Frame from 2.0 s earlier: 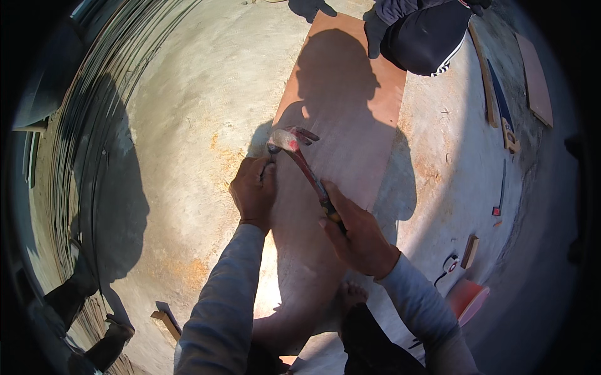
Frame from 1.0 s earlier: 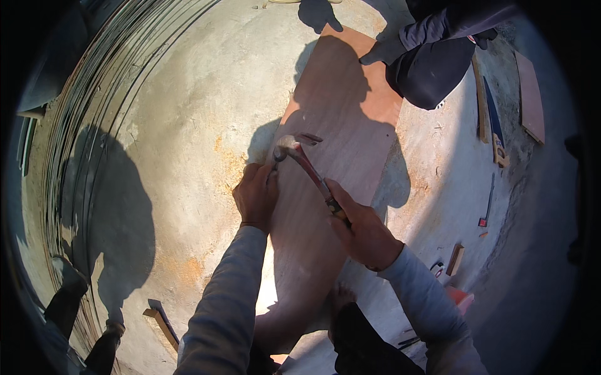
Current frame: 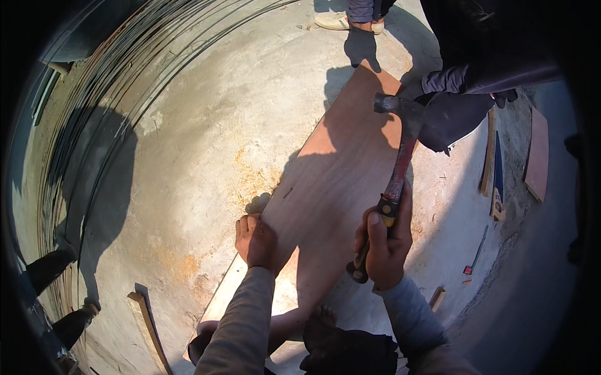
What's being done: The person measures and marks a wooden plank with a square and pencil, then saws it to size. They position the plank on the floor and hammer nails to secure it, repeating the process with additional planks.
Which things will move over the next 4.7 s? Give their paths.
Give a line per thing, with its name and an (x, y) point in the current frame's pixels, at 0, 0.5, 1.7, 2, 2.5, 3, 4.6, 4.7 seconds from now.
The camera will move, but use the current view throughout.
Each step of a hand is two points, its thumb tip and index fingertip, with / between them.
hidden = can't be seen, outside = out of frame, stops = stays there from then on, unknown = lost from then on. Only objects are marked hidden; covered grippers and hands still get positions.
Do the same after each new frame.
red-handled claw hammer: (398, 176) (325, 220) (356, 190) (323, 211) (359, 209) (380, 200) (382, 117) (372, 123)
small dark nail: hidden hidden hidden hidden (254, 232) hidden (324, 113) (327, 112)
left hand: (257, 222)/(258, 217) (258, 221)/(259, 215) (258, 222)/(259, 216) (257, 221)/(257, 216) (251, 220)/(244, 216) (190, 158)/(180, 164) (324, 123)/(327, 118) (324, 124)/(327, 119)
right hand: (358, 232)/(370, 197) (337, 242)/(345, 204) (337, 245)/(345, 206) (334, 246)/(332, 212) (369, 245)/(372, 216) (387, 227)/(388, 201) (381, 157)/(392, 128) (377, 160)/(387, 133)

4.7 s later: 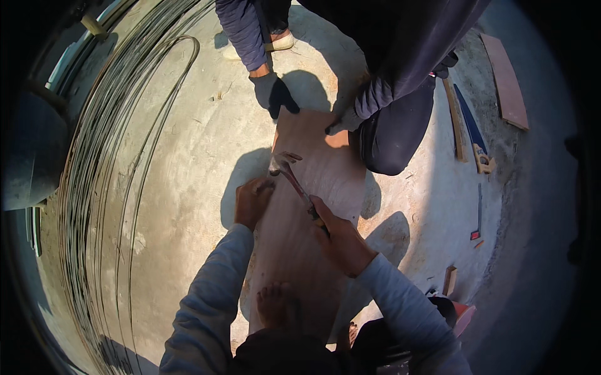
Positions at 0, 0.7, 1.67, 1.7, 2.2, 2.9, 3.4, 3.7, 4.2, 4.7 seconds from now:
red-handled claw hammer: (300, 191) (299, 192) (338, 172) (335, 176) (348, 180) (333, 166) (337, 166) (347, 143) (299, 212) (297, 195)
left hand: (270, 190)/(270, 182) (270, 187)/(270, 180) (276, 218)/(264, 204) (276, 218)/(264, 204) (279, 214)/(267, 202) (277, 215)/(266, 203) (274, 218)/(265, 204) (269, 218)/(262, 203) (256, 222)/(244, 204) (253, 222)/(237, 203)
right hand: (316, 226)/(319, 192) (315, 219)/(316, 185) (335, 220)/(343, 187) (333, 223)/(341, 191) (342, 222)/(347, 193) (335, 209)/(340, 177) (326, 205)/(331, 171) (332, 197)/(338, 163) (310, 230)/(309, 195) (311, 234)/(308, 204)

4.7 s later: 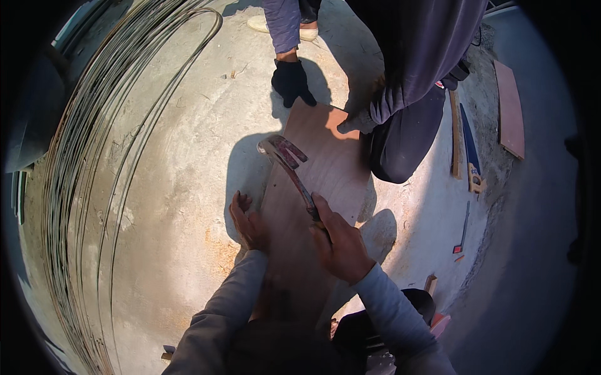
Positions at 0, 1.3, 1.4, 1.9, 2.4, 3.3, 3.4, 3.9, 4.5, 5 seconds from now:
red-handled claw hammer: (304, 192) (316, 242) (316, 242) (316, 242) (316, 239) (343, 207) (342, 192) (335, 97) (353, 80) (337, 91)
small dark nail: hidden hidden hidden (359, 207) (298, 159) (296, 117) stops
left hand: (250, 212)/(237, 190) (276, 266)/(280, 242) (255, 271)/(256, 247) (295, 249)/(301, 230) (297, 166)/(299, 162) (298, 115)/(296, 113) stops
right hand: (313, 233)/(315, 202) (396, 202)/(396, 186) (393, 191)/(396, 175) (367, 208)/(367, 203) (320, 250)/(331, 229) (338, 233)/(341, 225) (339, 221)/(344, 212) (342, 136)/(348, 107) (349, 126)/(356, 95) (343, 129)/(350, 100)

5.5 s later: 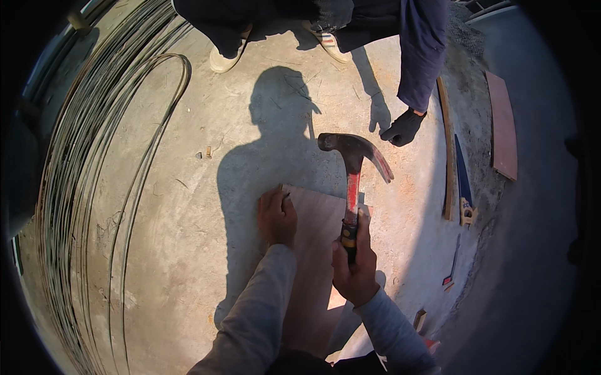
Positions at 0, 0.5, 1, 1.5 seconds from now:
red-handled claw hammer: (352, 202) (320, 223) (370, 193) (316, 229)
left hand: (286, 199)/(285, 195) (270, 203)/(265, 191) (268, 206)/(265, 194) (265, 205)/(258, 190)
right hand: (336, 245)/(350, 208) (328, 253)/(338, 216) (345, 243)/(364, 206) (324, 255)/(325, 223)

